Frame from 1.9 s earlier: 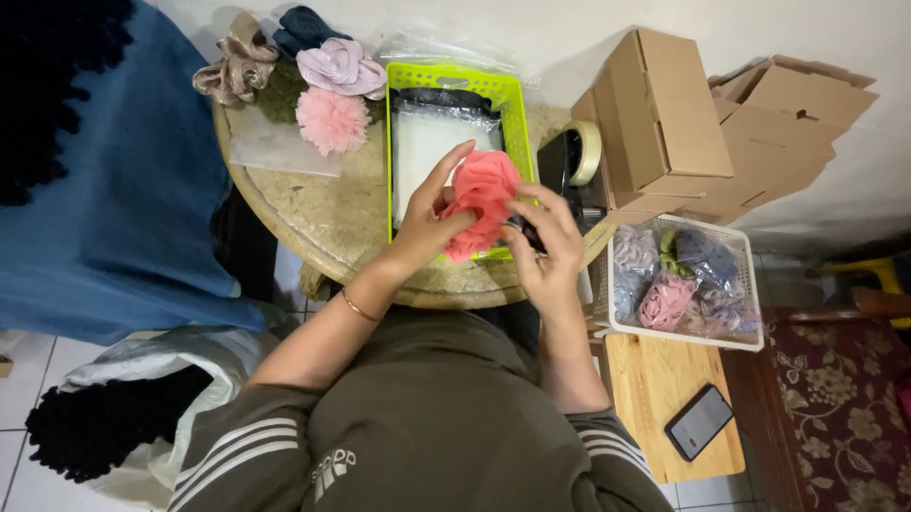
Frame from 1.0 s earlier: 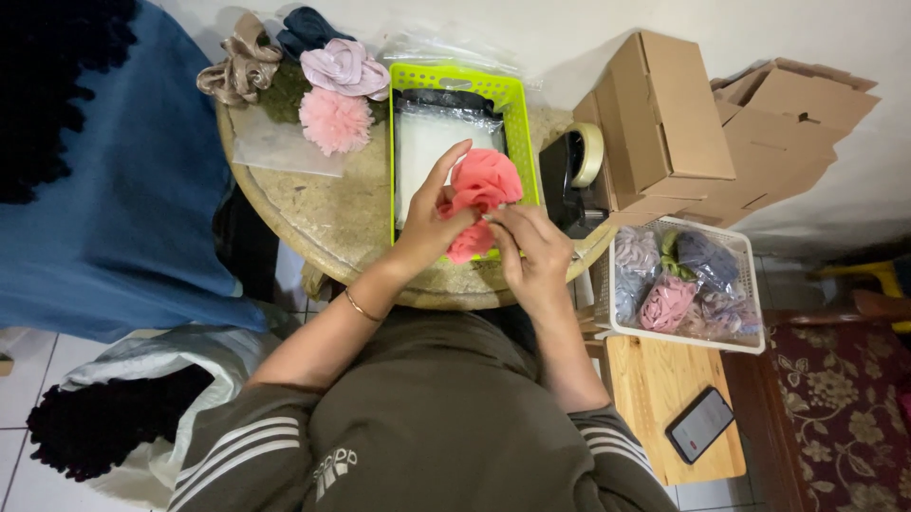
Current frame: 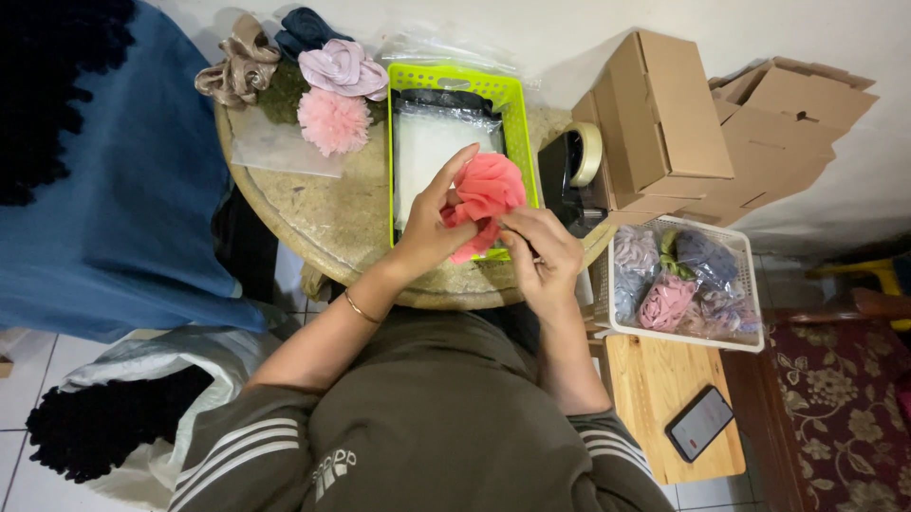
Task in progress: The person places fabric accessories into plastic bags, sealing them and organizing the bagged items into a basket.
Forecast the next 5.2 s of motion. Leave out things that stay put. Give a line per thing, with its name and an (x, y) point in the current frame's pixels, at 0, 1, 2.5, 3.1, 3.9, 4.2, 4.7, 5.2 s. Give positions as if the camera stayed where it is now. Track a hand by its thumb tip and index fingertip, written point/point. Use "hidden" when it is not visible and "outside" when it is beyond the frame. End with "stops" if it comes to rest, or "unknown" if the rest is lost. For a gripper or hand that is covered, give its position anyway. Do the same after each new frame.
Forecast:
black thread snips: (527, 247) (538, 239) (548, 224) (536, 232) (525, 226) (528, 228) (498, 251) (528, 239)
left hand: (477, 223)/(473, 152) (482, 223)/(477, 150) (469, 230)/(474, 155) (471, 232)/(477, 158) (482, 219)/(471, 146) (479, 218)/(474, 144) (461, 200)/(458, 143) (478, 218)/(475, 149)
right hand: (506, 226)/(496, 216) (513, 218)/(509, 206) (529, 210)/(525, 190) (509, 221)/(506, 203) (510, 219)/(508, 199) (517, 219)/(510, 210) (471, 248)/(474, 229) (506, 215)/(500, 206)

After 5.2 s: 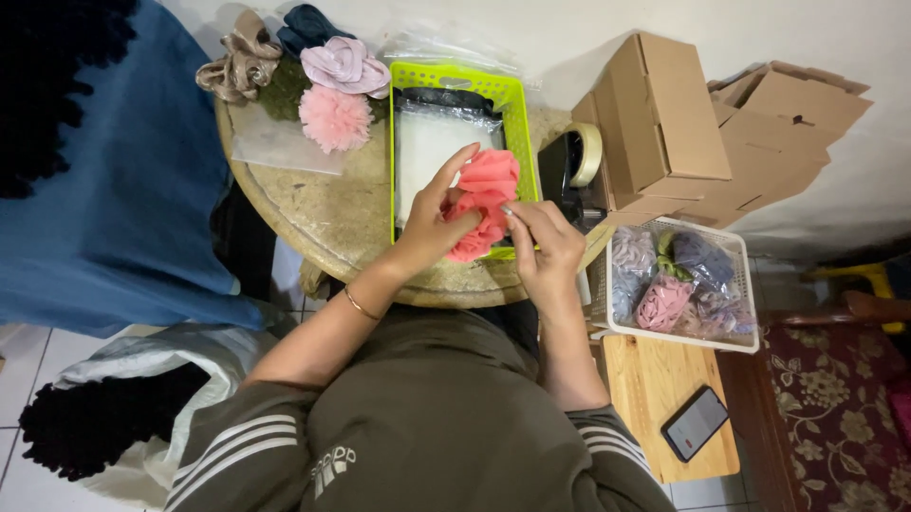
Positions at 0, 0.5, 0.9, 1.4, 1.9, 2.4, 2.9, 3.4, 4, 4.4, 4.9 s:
coral pink scrunchie: (483, 202) (485, 197) (482, 175) (471, 197) (424, 149) (363, 126) (455, 132) (389, 112) (449, 111) (550, 130) (563, 168)
black thread snips: (530, 238) (511, 240) (497, 241) (531, 217) (563, 194) (491, 196) (553, 154) (518, 196) (468, 255) stops
left hand: (480, 217)/(478, 147) (482, 222)/(481, 149) (474, 224)/(464, 136) (450, 210)/(459, 181) (407, 141)/(410, 148) (337, 118)/(347, 123) (431, 106)/(444, 113) (398, 123)/(374, 63) (469, 122)/(454, 48) (480, 177)/(502, 132) (406, 225)/(420, 226)
right hand: (507, 214)/(502, 205) (521, 211)/(514, 202) (467, 239)/(464, 216) (564, 165)/(555, 153) (548, 185)/(549, 164) (477, 202)/(475, 173) (540, 154)/(540, 126) (456, 291)/(435, 276) (505, 221)/(527, 175) (565, 150)/(605, 97) (569, 174)/(614, 135)

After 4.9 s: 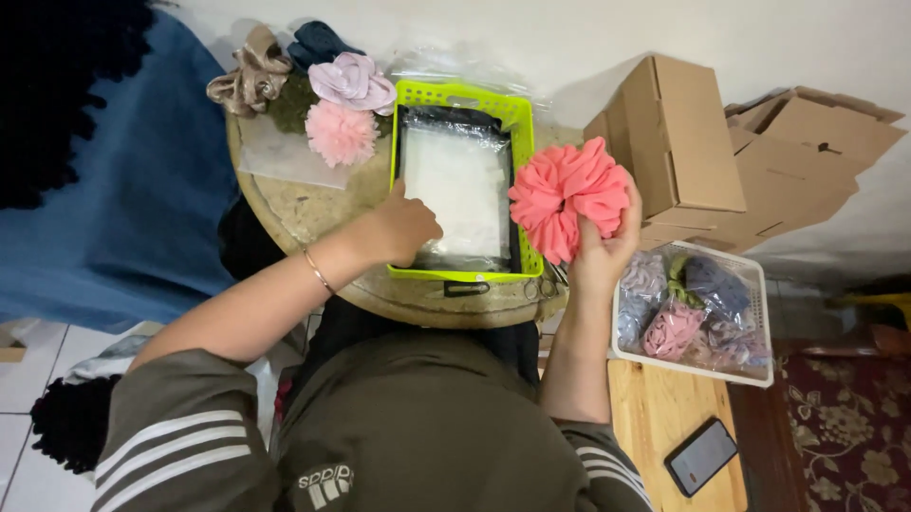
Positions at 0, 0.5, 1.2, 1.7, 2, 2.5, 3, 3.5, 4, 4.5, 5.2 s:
coral pink scrunchie: (568, 198) (566, 208) (567, 213) (513, 270) (495, 254) (505, 263) (484, 259) (618, 263) (525, 242) (505, 165) (504, 202)
clear plastic bag: (453, 199) (454, 198) (454, 201) (472, 186) (472, 192) (474, 193) (483, 189) (495, 191) (477, 179) (481, 151) (511, 180)
left hand: (410, 243)/(425, 244) (439, 238)/(432, 228) (440, 213)/(435, 222) (465, 178)/(464, 172) (466, 189)/(480, 169) (475, 192)/(483, 190) (473, 171)/(459, 164) (472, 185)/(484, 178) (495, 223)/(514, 206) (529, 215)/(548, 197) (482, 149)/(485, 160)
right hand: (575, 204)/(622, 168) (575, 216)/(619, 179) (575, 221)/(619, 184) (516, 263)/(507, 233) (506, 242)/(489, 208) (513, 253)/(498, 226) (492, 255)/(484, 235) (647, 279)/(663, 260) (521, 232)/(517, 215) (545, 190)/(586, 131) (540, 217)/(550, 187)

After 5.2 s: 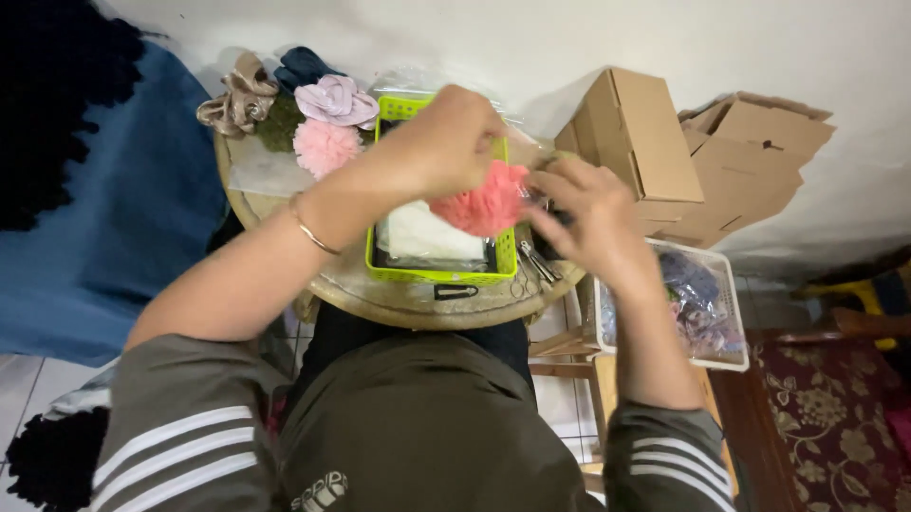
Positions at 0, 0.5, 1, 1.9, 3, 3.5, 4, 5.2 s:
coral pink scrunchie: (481, 199) (510, 237) (448, 236) (495, 266) (457, 348) (469, 346) (466, 351) (456, 235)
clear plastic bag: (487, 182) (511, 224) (461, 229) (498, 259) (458, 343) (474, 345) (469, 349) (455, 231)
left hand: (459, 153)/(462, 161) (474, 211)/(436, 217) (459, 183)/(453, 188) (491, 225)/(498, 208) (466, 299)/(467, 282) (436, 356)/(450, 345) (461, 349)/(472, 316) (444, 224)/(442, 203)
right hand: (514, 208)/(522, 183) (558, 207)/(578, 221) (536, 233)/(541, 233) (554, 215)/(568, 191) (481, 309)/(487, 291) (524, 330)/(495, 321) (519, 332)/(504, 331) (581, 227)/(573, 231)

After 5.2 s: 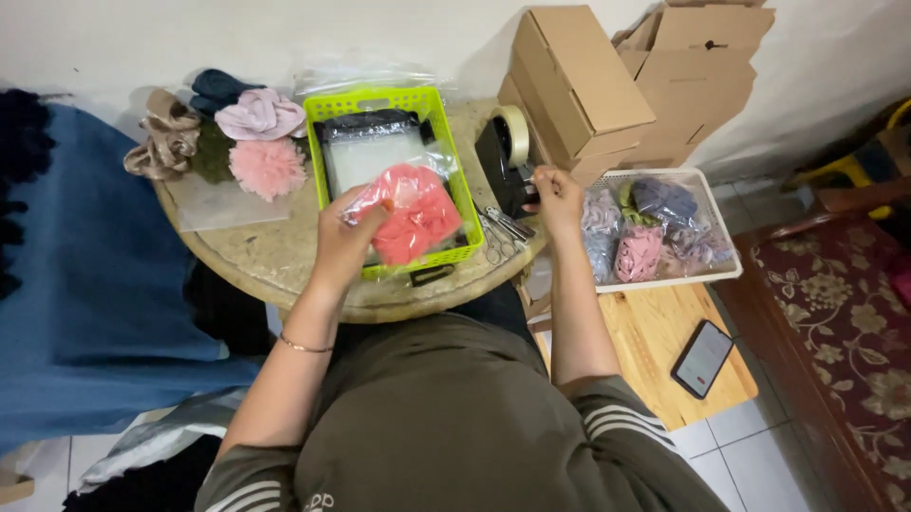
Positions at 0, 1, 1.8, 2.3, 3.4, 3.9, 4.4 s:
coral pink scrunchie: (408, 213) (406, 208) (416, 210) (435, 210) (443, 219) (451, 263) (423, 196)
clear plastic bag: (406, 209) (403, 204) (416, 206) (441, 205) (446, 218) (448, 260) (431, 188)
piece of clear tape: (528, 174) (534, 193) (509, 227) (464, 231) hidden hidden hidden
left hand: (392, 205)/(386, 185) (385, 197)/(377, 178) (398, 203)/(394, 180) (422, 224)/(415, 186) (456, 284)/(459, 272) (476, 338)/(485, 327) (424, 179)/(388, 119)
right hand: (540, 172)/(533, 179) (535, 200)/(536, 197) (512, 235)/(517, 224) (474, 229)/(468, 228) (472, 230)/(457, 241) (473, 251)/(427, 284) (547, 247)/(543, 252)

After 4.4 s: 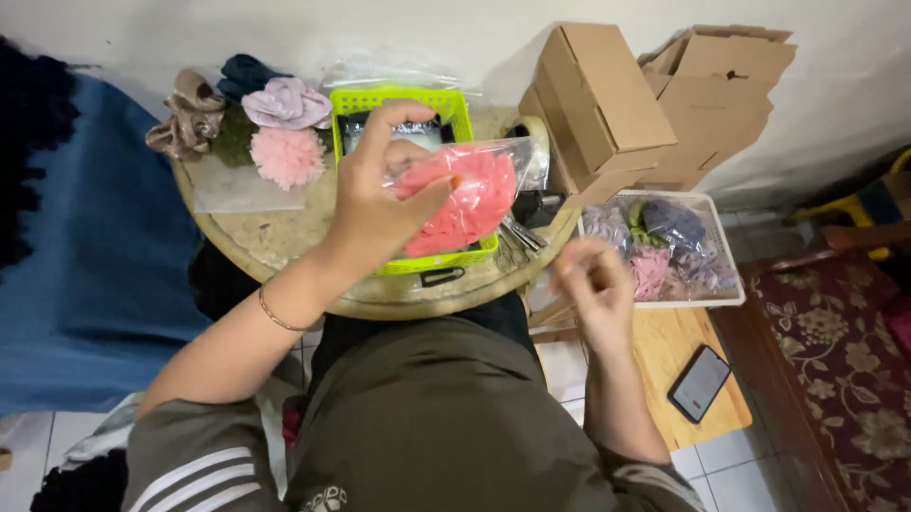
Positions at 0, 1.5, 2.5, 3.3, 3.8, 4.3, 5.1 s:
coral pink scrunchie: (457, 199) (619, 278) (631, 266) (663, 266) (652, 265) (631, 260) (617, 258)
clear plastic bag: (465, 192) (620, 276) (631, 263) (664, 264) (653, 260) (634, 257) (619, 257)
left hand: (459, 183)/(431, 121) (591, 255)/(586, 261) (517, 217)/(526, 210) (310, 247)/(300, 256) (282, 275)/(289, 275) (378, 198)/(377, 200) (402, 214)/(405, 215)
right hand: (568, 260)/(564, 264) (641, 269)/(635, 274) (662, 261)/(654, 257) (692, 258)/(688, 256) (687, 247)/(685, 246) (660, 255)/(692, 232) (603, 256)/(619, 244)

